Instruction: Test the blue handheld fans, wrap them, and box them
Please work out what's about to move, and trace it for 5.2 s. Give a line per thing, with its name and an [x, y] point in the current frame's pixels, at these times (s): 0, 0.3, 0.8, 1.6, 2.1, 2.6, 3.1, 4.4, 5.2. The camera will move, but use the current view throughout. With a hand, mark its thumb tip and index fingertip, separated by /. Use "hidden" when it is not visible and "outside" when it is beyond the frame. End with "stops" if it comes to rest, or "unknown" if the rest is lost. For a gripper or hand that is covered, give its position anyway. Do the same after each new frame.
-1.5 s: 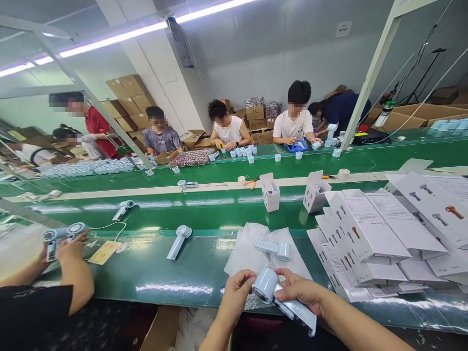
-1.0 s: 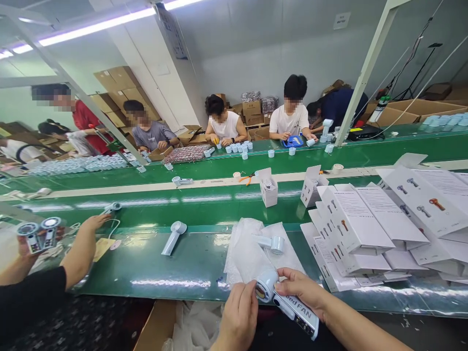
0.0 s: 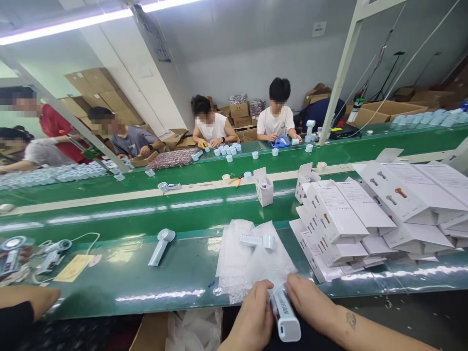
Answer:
light blue handheld fan: [284, 312] [278, 311] [275, 296] [269, 261] [247, 245] [228, 230] [259, 234] [283, 251] hidden
bubble wrap bag: [266, 269] [270, 269] [268, 255] [266, 260] [261, 253] [222, 230] [256, 234] [279, 251] hidden
white fan box: hidden hidden hidden hidden [332, 190] [316, 188] [278, 247] [272, 247] [237, 189]
left hand: [262, 304]/[274, 287] [271, 309]/[284, 300] [258, 289]/[272, 278] [253, 261]/[248, 244] unknown
right hand: [286, 283]/[286, 294] [291, 304]/[292, 303] [288, 281]/[291, 278] [284, 256]/[287, 264] [283, 230]/[282, 229] [317, 198]/[315, 191] [274, 263]/[276, 235] [284, 266]/[285, 242] [227, 191]/[239, 181]

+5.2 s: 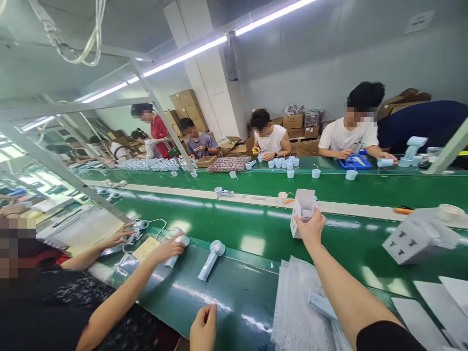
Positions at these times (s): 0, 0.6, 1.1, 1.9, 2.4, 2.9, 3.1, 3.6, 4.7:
white fan box: [303, 214] [314, 218] stops
light blue handheld fan: [212, 259] [223, 265] outside outside outside outside outside outside outside
left hand: [218, 302]/[217, 312] [226, 276]/[228, 286] unknown
right hand: [297, 216]/[315, 208] [280, 273]/[277, 275] [379, 336]/[335, 342] outside outside outside outside outside outside

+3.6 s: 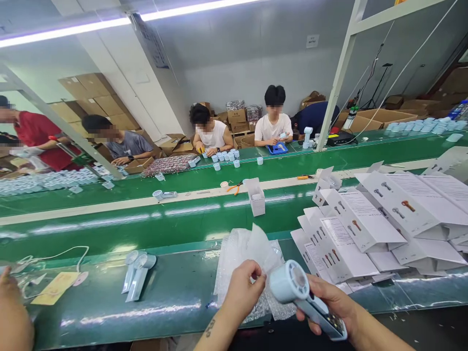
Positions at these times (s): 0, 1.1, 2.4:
bubble wrap bag: [263, 265] [265, 261] [269, 257]
left hand: [261, 278]/[259, 282] [268, 278]/[277, 272] [279, 282]/[286, 289]
right hand: [308, 286]/[290, 281] [290, 279]/[278, 278] [290, 280]/[280, 289]

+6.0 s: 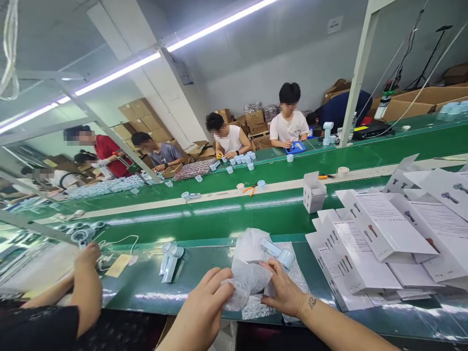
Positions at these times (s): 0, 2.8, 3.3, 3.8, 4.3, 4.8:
white fan box: [266, 281] [263, 199] stops
light blue handheld fan: [170, 263] [235, 258] [293, 271] [310, 280] [337, 282] [330, 278]
right hand: [266, 302]/[258, 264] [252, 257]/[253, 244] [308, 281]/[293, 250] [320, 287]/[305, 255] [333, 271]/[326, 271] [336, 249]/[322, 255]

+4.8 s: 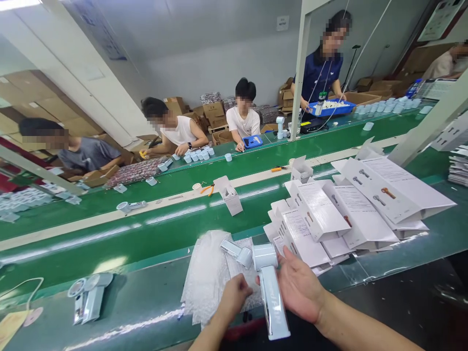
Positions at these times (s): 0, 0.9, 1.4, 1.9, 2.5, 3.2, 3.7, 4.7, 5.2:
light blue handheld fan: [270, 288] [263, 299] [263, 292] [268, 306] [264, 316] [265, 315] [266, 323] [229, 277] [193, 272]
bubble wrap bag: [247, 278] [230, 277] [235, 253] [238, 257] [236, 271] [237, 275] [251, 278] [233, 273] [196, 268]
left hand: [251, 289]/[246, 292] [240, 273]/[240, 273] [240, 286]/[249, 280] [246, 294]/[256, 295] [236, 279]/[240, 280] [241, 307]/[248, 306] [240, 319]/[245, 319] [213, 261]/[226, 269] unknown
right hand: [282, 246]/[271, 255] [261, 280]/[252, 281] [249, 295]/[254, 262] [250, 307]/[250, 275] [251, 294]/[252, 290] [252, 290]/[263, 290] [273, 301]/[278, 314] [248, 279]/[254, 287] [277, 210]/[279, 186]

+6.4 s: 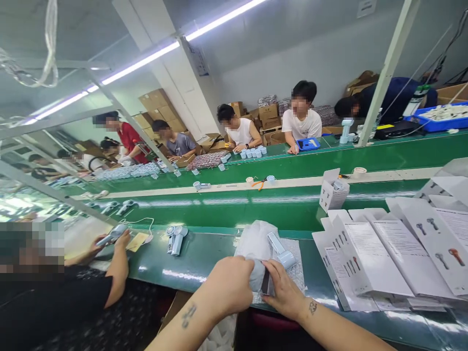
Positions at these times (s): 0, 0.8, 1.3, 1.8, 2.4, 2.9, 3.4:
white fan box: [266, 280] [263, 280] [276, 188] [286, 192] stops
light blue handheld fan: [179, 240] [179, 240] [179, 240] [171, 242] [239, 252] [300, 274] [336, 306]
left hand: [239, 288]/[249, 285] [273, 306]/[268, 287] [180, 261]/[182, 265] [174, 252]/[171, 253] unknown
right hand: [269, 301]/[260, 265] [267, 296]/[260, 268] [263, 198]/[282, 183] unknown

